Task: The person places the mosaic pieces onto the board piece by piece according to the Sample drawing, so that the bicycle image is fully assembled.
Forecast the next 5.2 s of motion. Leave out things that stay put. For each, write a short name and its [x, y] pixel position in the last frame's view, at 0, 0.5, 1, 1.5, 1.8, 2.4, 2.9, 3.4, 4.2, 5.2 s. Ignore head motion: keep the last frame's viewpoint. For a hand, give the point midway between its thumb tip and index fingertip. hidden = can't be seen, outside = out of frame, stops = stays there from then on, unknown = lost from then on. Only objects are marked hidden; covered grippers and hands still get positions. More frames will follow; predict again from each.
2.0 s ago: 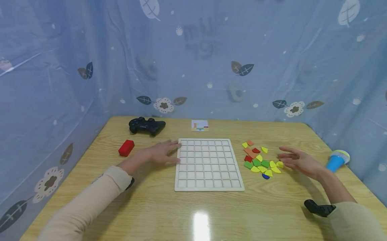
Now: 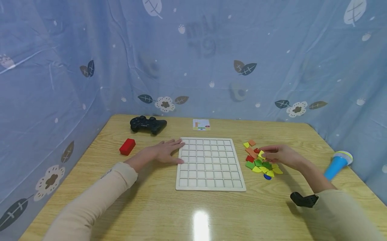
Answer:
yellow mosaic piece: [262, 155] [237, 151] [216, 150] [205, 151] [202, 152] stops
right hand: [264, 152] [238, 150] [217, 150] [207, 149] [203, 150] [201, 149] [222, 142] [247, 139] [256, 150] [254, 155]

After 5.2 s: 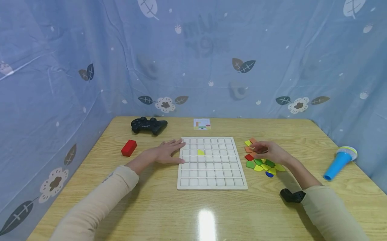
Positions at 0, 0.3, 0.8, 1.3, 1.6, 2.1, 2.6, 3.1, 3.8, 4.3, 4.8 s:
orange square mosaic piece: [255, 154] [255, 154] [257, 150] [247, 146] [235, 145] [215, 148] [200, 152] [195, 152] stops
right hand: [255, 153] [255, 153] [256, 149] [249, 144] [237, 144] [217, 146] [201, 149] [197, 149] [196, 146] stops

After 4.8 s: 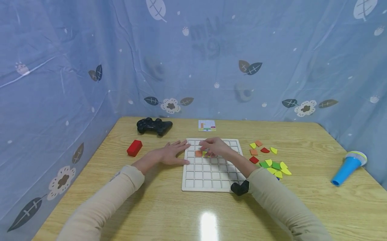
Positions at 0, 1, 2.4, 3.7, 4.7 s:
orange square mosaic piece: [253, 152] [253, 152] [253, 152] [253, 151] [233, 150]
right hand: [201, 144] [225, 142] [256, 151] [251, 150] [235, 150]

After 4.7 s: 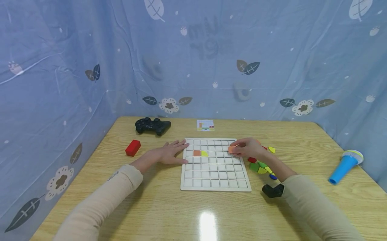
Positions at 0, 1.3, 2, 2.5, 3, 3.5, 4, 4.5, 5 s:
orange square mosaic piece: [232, 149] [199, 158] [197, 160] stops
right hand: [233, 149] [201, 157] [199, 156] [205, 155] [226, 152] [249, 142] [261, 133] [257, 139] [256, 140]

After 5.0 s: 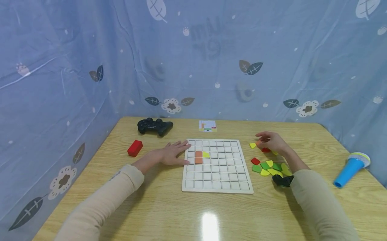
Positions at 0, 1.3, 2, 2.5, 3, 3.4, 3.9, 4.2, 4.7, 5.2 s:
orange square mosaic piece: [259, 144] [233, 149] [216, 161] [206, 166] [199, 167] stops
right hand: [259, 141] [237, 148] [219, 160] [208, 164] [201, 165] [200, 165] [200, 163] [201, 162] [212, 157] [246, 148]

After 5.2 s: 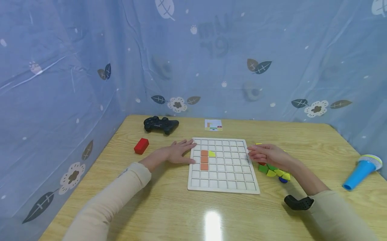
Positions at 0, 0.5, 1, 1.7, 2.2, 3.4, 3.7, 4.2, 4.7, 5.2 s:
yellow quarter-circle mosaic piece: [295, 174] [295, 174] [295, 174] [295, 174] [294, 172] [293, 170] [283, 166] [259, 166] [232, 173] [215, 174]
right hand: [253, 148] [279, 150] [299, 158] [299, 166] [297, 170] [294, 169] [285, 164] [260, 166] [234, 174] [216, 175]

